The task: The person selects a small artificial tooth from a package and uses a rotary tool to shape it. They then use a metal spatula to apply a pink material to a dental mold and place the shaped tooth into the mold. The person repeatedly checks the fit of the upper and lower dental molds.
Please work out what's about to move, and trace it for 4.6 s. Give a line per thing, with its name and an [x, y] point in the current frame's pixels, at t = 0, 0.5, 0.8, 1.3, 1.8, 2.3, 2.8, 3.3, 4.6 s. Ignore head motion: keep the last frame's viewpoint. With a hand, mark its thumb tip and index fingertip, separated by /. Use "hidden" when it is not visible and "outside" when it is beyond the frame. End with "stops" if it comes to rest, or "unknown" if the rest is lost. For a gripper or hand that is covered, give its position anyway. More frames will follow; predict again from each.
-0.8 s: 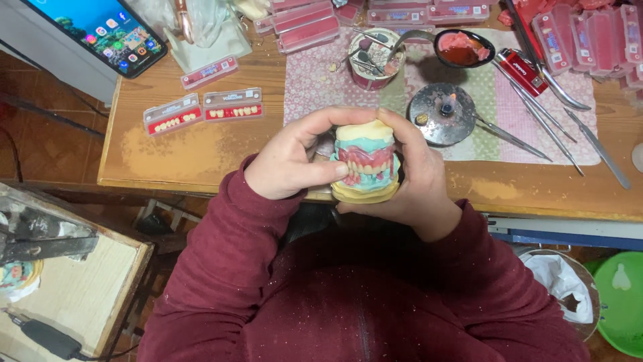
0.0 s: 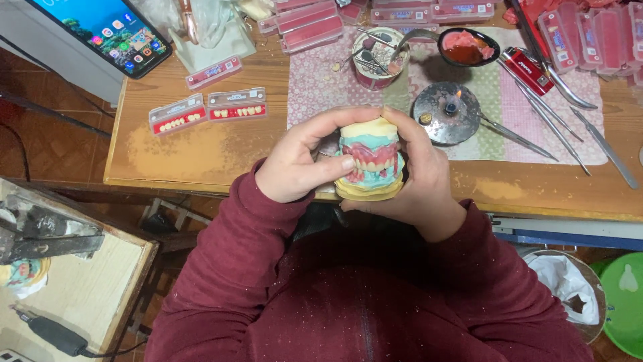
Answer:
dental molds with pink wax and teeth on an articulator: [369, 159] [368, 159] [369, 160] [370, 160] [369, 158] [378, 159] [381, 157] [364, 167] [210, 137]
left hand: [354, 163]/[375, 116] [352, 166]/[371, 122] [354, 160]/[372, 115] [357, 161]/[375, 117] [343, 154]/[369, 117] [367, 225]/[379, 99] [361, 202]/[383, 100] [352, 190]/[392, 110] [260, 164]/[155, 111]
right hand: [342, 206]/[388, 112] [342, 205]/[387, 112] [343, 209]/[386, 113] [342, 206]/[389, 112] [351, 212]/[388, 110] [389, 220]/[391, 105] [399, 209]/[393, 103] [361, 218]/[379, 106] [324, 214]/[323, 166]

